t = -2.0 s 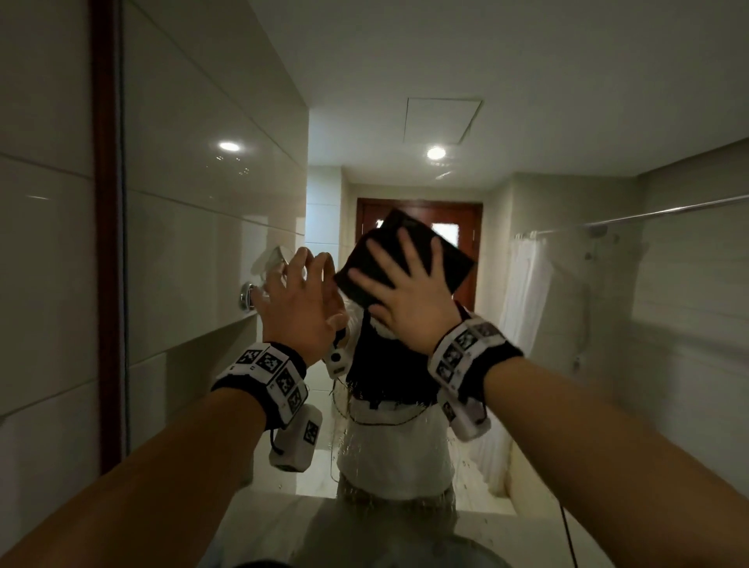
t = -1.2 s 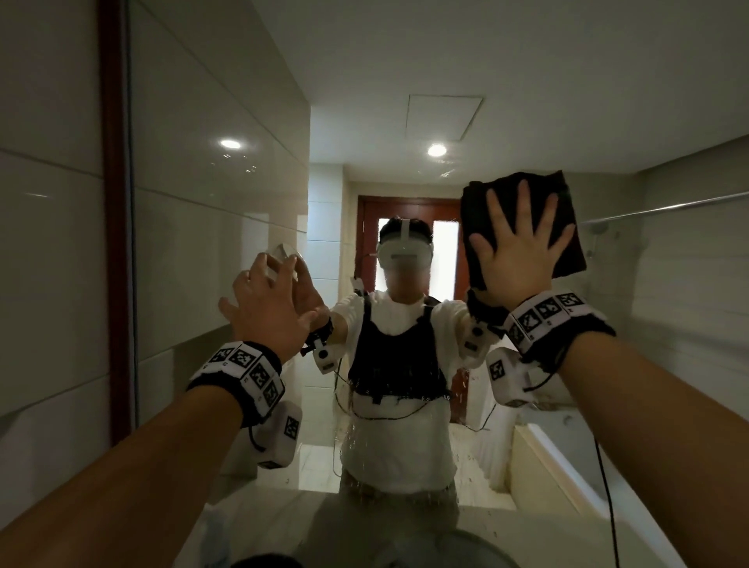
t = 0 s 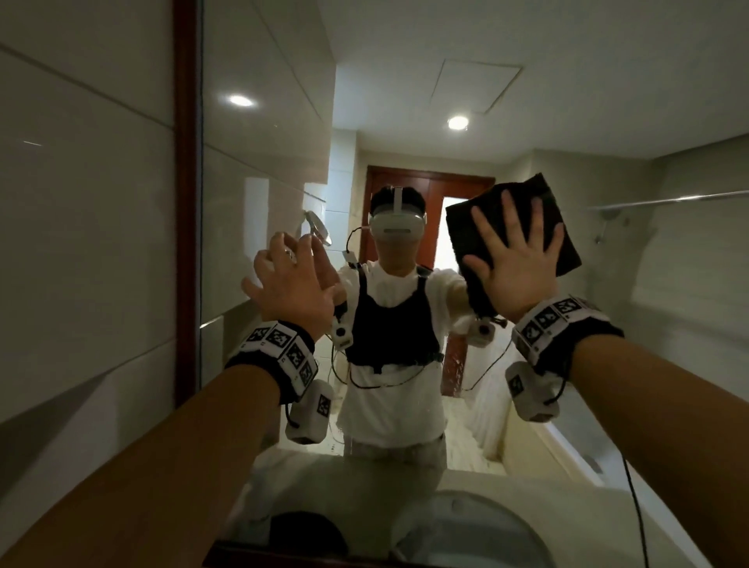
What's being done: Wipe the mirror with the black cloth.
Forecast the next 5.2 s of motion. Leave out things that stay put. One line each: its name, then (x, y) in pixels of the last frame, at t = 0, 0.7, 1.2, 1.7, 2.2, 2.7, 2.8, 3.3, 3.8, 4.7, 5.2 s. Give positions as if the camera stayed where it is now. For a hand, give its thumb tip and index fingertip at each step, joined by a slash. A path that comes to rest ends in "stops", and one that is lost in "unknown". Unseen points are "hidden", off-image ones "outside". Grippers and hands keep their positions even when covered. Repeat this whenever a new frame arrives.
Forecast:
black cloth: (513, 234) (515, 231) (481, 226) (341, 264) (392, 167) (321, 156) (303, 192) (311, 209) (265, 198) (261, 259) (264, 262)
left hand: (336, 283)/(302, 235) (334, 287)/(302, 238) (285, 286)/(280, 237) (279, 282)/(263, 236) (286, 282)/(264, 233) (261, 275)/(253, 235) (252, 267)/(252, 241) (231, 263)/(231, 244) (220, 258)/(221, 231) (279, 286)/(265, 239) (286, 288)/(269, 235)
right hand: (468, 254)/(479, 210) (464, 259)/(489, 219) (441, 236)/(455, 195) (322, 294)/(305, 255) (352, 185)/(361, 141) (289, 187)/(273, 145) (277, 228)/(257, 188) (286, 246)/(268, 206) (239, 238)/(215, 199) (318, 257)/(304, 222) (413, 280)/(443, 217)

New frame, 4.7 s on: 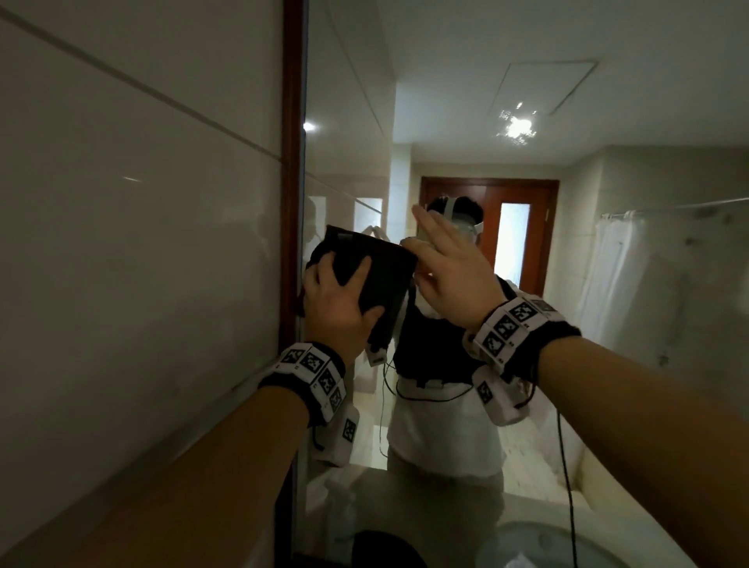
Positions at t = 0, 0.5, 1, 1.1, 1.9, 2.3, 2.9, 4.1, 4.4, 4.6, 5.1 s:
black cloth: (360, 279) (364, 281) (360, 271) (357, 265) (344, 349) (373, 332) (372, 358) (449, 363) (447, 358) (525, 347) (517, 345)
left hand: (378, 305)/(364, 259) (385, 307)/(368, 255) (381, 295)/(362, 246) (381, 285)/(360, 235) (373, 377)/(350, 325) (402, 358)/(385, 306) (401, 383)/(380, 331) (478, 392)/(456, 332) (478, 382)/(450, 325) (561, 379)/(549, 314) (543, 377)/(538, 314)
right hand: (419, 276)/(405, 240) (520, 298)/(555, 229) (519, 294)/(557, 230) (519, 294)/(557, 230) (513, 320)/(550, 260) (513, 326)/(544, 272) (563, 353)/(572, 303) (654, 392)/(694, 326) (648, 394)/(686, 328) (645, 395)/(681, 328) (648, 396)/(687, 330)

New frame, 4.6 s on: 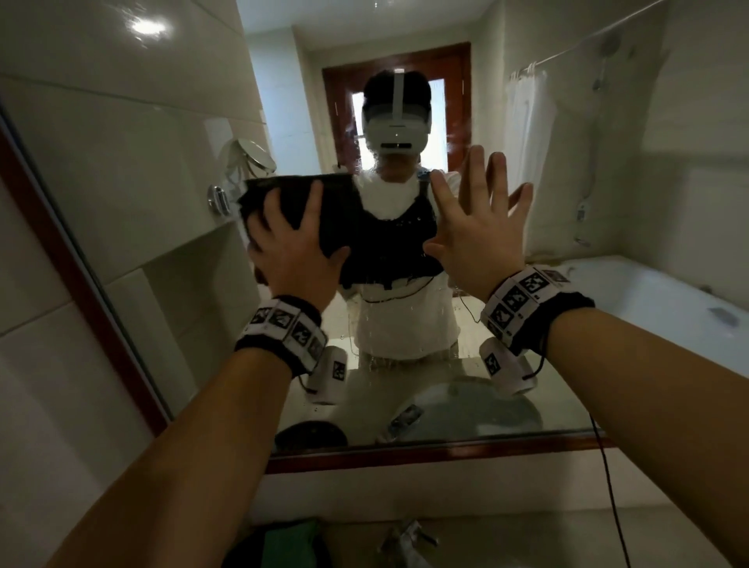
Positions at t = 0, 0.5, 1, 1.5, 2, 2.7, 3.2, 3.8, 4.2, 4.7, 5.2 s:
black cloth: (300, 228) (294, 228) (304, 261) (308, 260) (309, 253) (279, 192) (409, 158) (504, 181) (507, 197) (438, 238) (528, 256)
left hand: (347, 251)/(314, 188) (333, 253)/(307, 191) (349, 281)/(310, 229) (350, 280)/(315, 225) (354, 271)/(321, 213) (328, 211)/(284, 146) (450, 191)/(433, 125) (503, 221)/(513, 158) (354, 220)/(336, 162) (333, 248)/(307, 180) (333, 247)/(302, 186)
right hand: (426, 246)/(441, 172) (428, 247)/(446, 173) (429, 246)/(446, 174) (438, 247)/(451, 177) (440, 249)/(450, 178) (463, 225)/(459, 173) (532, 216)/(548, 137) (524, 219)/(516, 177) (495, 219)/(500, 171) (422, 267)/(418, 232) (508, 283)/(519, 239)

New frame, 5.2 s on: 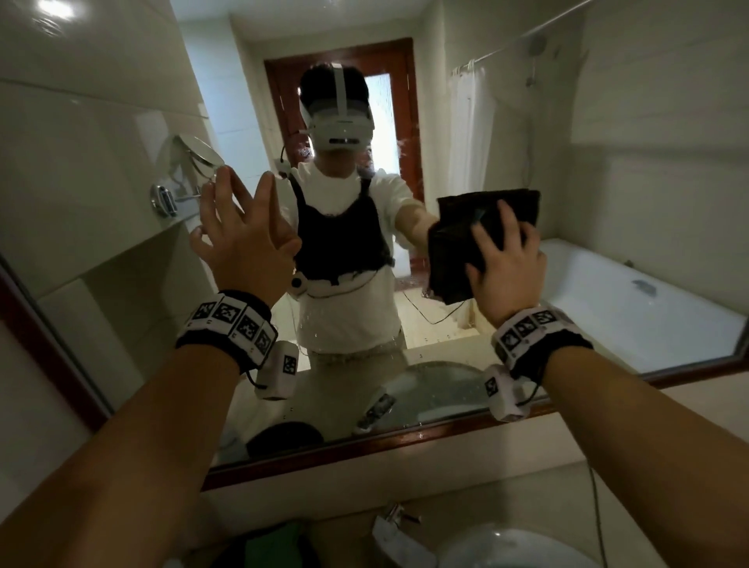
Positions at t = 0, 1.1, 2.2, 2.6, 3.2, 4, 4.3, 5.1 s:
black cloth: (485, 241) (454, 273) (409, 269) (477, 262) (387, 293) (493, 309) (423, 326) (491, 340)
left hand: (298, 243)/(261, 181) (297, 277)/(265, 226) (297, 278)/(264, 225) (299, 276)/(265, 225) (299, 275)/(266, 226) (293, 351)/(248, 315) stops
right hand: (468, 267)/(476, 226) (444, 296)/(451, 249) (402, 292)/(394, 248) (462, 285)/(472, 241) (381, 317)/(364, 277) (478, 327)/(493, 294) (416, 351)/(410, 314) (480, 355)/(493, 324)

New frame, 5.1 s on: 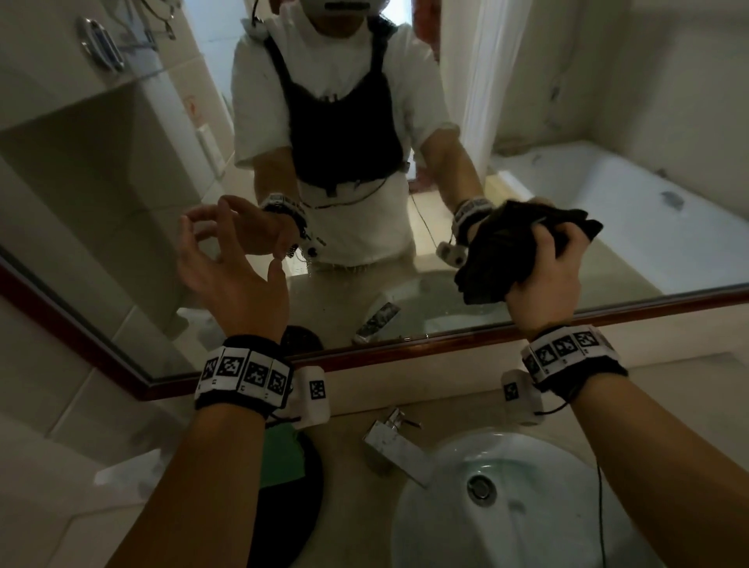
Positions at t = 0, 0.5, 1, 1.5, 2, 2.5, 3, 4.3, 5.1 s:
black cloth: (527, 248) (409, 287) (514, 298) (405, 329) (466, 320) (481, 294) (455, 220) outside outside
left hand: (277, 252)/(212, 207) (279, 259)/(217, 211) (297, 276)/(234, 233) (298, 276)/(238, 234) (298, 276)/(236, 237) (297, 282)/(236, 234) (262, 269)/(229, 235) (108, 156)/(46, 68) (106, 170)/(46, 70)
right hand: (509, 267)/(533, 229) (402, 312)/(401, 274) (509, 312)/(527, 285) (401, 332)/(404, 322) (469, 320)/(474, 314) (479, 301)/(488, 277) (453, 237)/(453, 194) outside outside

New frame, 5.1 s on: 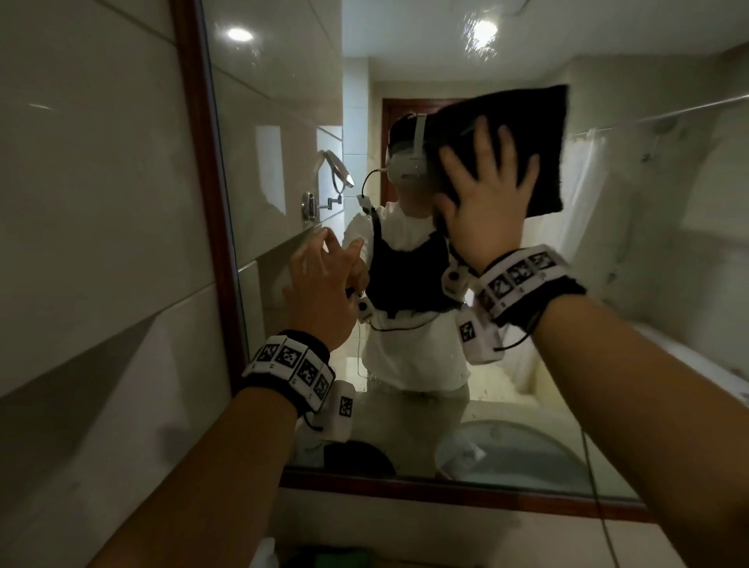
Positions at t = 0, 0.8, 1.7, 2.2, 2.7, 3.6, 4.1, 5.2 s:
black cloth: (499, 157) (481, 330) (419, 322) (426, 331) (380, 357) (290, 377) (376, 386) (358, 370)
left hand: (354, 298)/(357, 244) (351, 329)/(348, 286) (432, 351)/(438, 335) (447, 371)/(451, 324) (406, 385)/(386, 340) (321, 394)/(282, 358) (414, 407)/(379, 370) (394, 385)/(353, 352)
right hand: (439, 200)/(446, 152) (451, 361)/(442, 317) (444, 327)/(426, 289) (517, 376)/(539, 325) (497, 387)/(537, 341) (496, 387)/(531, 346) (496, 389)/(530, 349) (520, 392)/(529, 355)

